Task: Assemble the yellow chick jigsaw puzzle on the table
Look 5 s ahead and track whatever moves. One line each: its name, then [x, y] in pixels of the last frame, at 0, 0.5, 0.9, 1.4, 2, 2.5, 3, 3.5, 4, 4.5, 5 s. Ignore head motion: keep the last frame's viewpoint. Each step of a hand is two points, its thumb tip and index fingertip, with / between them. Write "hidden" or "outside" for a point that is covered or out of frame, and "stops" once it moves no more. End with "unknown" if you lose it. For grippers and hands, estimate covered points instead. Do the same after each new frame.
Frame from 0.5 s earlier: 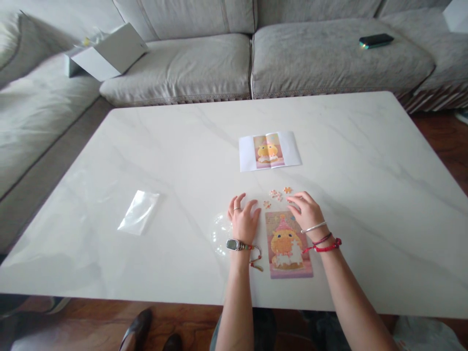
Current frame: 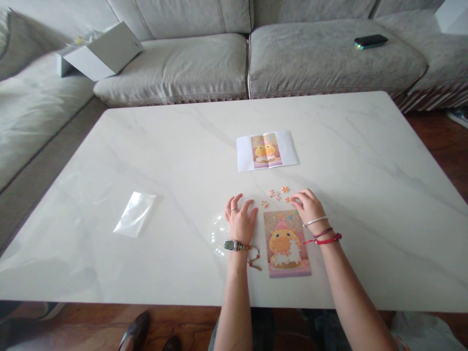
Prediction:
yellow-orange puzzle piece: [285, 189] [286, 190] [282, 188] [279, 190] [306, 226] [292, 238] [292, 240] [291, 241] [295, 241] [296, 242] [295, 238]
left hand: [254, 210]/[254, 203] [257, 209]/[256, 202] [257, 209]/[256, 203] [256, 210]/[255, 203] [263, 223]/[263, 215] [287, 249]/[288, 243] [290, 252]/[289, 244] [289, 251]/[286, 246] [289, 251]/[291, 248] [291, 252]/[290, 252] [280, 241]/[282, 236]
right hand: [293, 202]/[290, 202] [289, 193]/[285, 189] [282, 191]/[282, 188] [284, 192]/[279, 192] [308, 228]/[304, 223] [297, 239]/[292, 243] [297, 238]/[292, 243] [296, 238]/[294, 242] [296, 238]/[298, 243] [299, 240]/[299, 241] [300, 232]/[307, 228]

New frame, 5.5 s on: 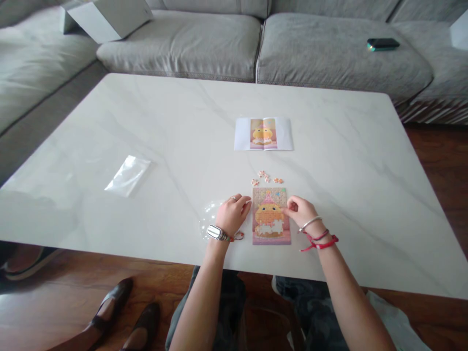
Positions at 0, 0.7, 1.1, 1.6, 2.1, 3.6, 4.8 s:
orange and pink puzzle piece: [279, 180] [279, 180] [279, 180] [279, 180] [279, 182] [279, 222] [281, 222]
left hand: [250, 205]/[251, 203] [233, 188]/[233, 184] [232, 190]/[234, 184] [234, 191]/[235, 185] [236, 193]/[238, 188] [269, 216]/[270, 208] [273, 220]/[266, 214]
right hand: [283, 209]/[291, 212] [306, 182]/[312, 185] [302, 184]/[306, 185] [298, 185]/[299, 185] [277, 182]/[276, 181] [281, 225]/[278, 228] [285, 225]/[278, 224]

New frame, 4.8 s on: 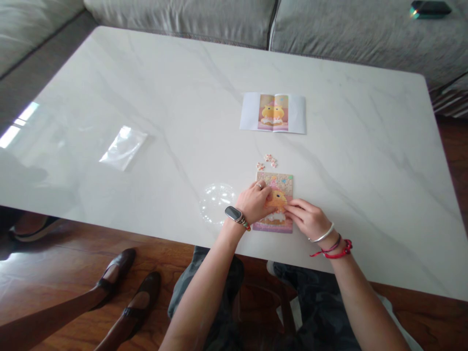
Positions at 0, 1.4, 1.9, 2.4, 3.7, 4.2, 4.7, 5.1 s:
pink and white patterned puzzle piece: [261, 167] [261, 167] [261, 167] [261, 167] [261, 167] [260, 167] [258, 172] [272, 192]
left hand: [276, 208]/[269, 201] [278, 208]/[268, 200] [278, 207]/[269, 200] [277, 207]/[269, 200] [247, 174]/[248, 170] [254, 170]/[259, 164] [259, 175]/[258, 176] [271, 197]/[268, 198]
right hand: [289, 214]/[281, 211] [287, 212]/[283, 214] [288, 213]/[283, 215] [288, 220]/[281, 213] [290, 180]/[288, 172] [288, 182]/[284, 176] [289, 182]/[284, 175] [281, 195]/[273, 190]

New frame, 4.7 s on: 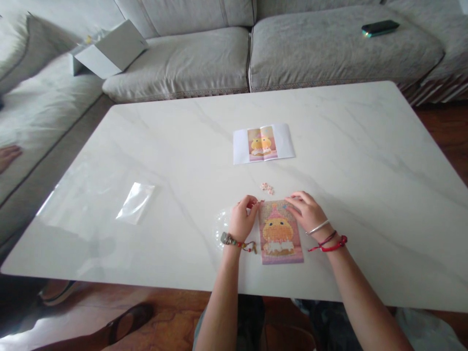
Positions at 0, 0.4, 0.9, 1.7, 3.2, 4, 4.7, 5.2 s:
pink and white patterned puzzle piece: [258, 203] [273, 223] [274, 234] [276, 235] [288, 237] [284, 238] [279, 240] [280, 240]
left hand: [259, 206]/[259, 206] [273, 228]/[271, 229] [274, 239]/[272, 240] [273, 240]/[273, 240] [277, 273]/[272, 274] [290, 300]/[282, 289] [277, 244]/[278, 240] [276, 242]/[276, 238]
right hand: [289, 208]/[283, 201] [282, 225]/[273, 222] [283, 242]/[275, 234] [283, 240]/[278, 233] [293, 240]/[292, 233] [288, 243]/[288, 237] [284, 242]/[282, 235] [283, 242]/[282, 240]

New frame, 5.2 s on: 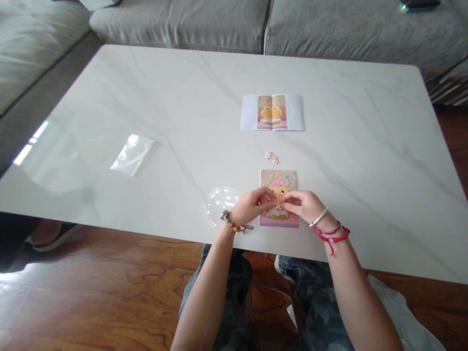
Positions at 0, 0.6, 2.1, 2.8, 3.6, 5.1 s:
pink and white patterned puzzle piece: [279, 204] [280, 206] [285, 205] [285, 205] [282, 201] [284, 212]
left hand: [276, 204]/[275, 202] [260, 191]/[260, 191] [259, 191]/[260, 191] [260, 191]/[260, 191] [265, 192]/[266, 191] [283, 207]/[275, 205]
right hand: [281, 206]/[280, 205] [282, 207]/[282, 207] [290, 207]/[286, 207] [289, 207]/[287, 205] [291, 208]/[283, 200] [289, 213]/[285, 219]

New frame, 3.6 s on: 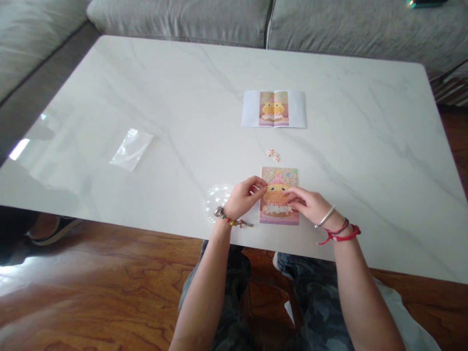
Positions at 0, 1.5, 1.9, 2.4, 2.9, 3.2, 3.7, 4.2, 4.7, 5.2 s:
pink and white patterned puzzle piece: [282, 199] [285, 209] [284, 211] hidden hidden hidden hidden hidden hidden hidden
pink and cream patterned puzzle piece: [276, 157] [276, 157] [276, 157] [276, 157] [276, 157] [276, 157] [278, 154] [272, 202] [269, 207] [275, 204]
left hand: [266, 189]/[267, 188] [283, 205]/[276, 203] [283, 206]/[275, 201] [272, 186]/[265, 191] [240, 162]/[239, 168] [246, 165]/[248, 163] [251, 165]/[255, 162] [254, 169]/[258, 166] stops
right hand: [292, 205]/[283, 197] [290, 211]/[285, 216] [294, 215]/[285, 216] [311, 180]/[304, 179] [307, 170]/[301, 169] [292, 162]/[289, 157] [281, 161]/[279, 157] [276, 204]/[272, 204] [275, 206]/[272, 208] [283, 207]/[276, 206]

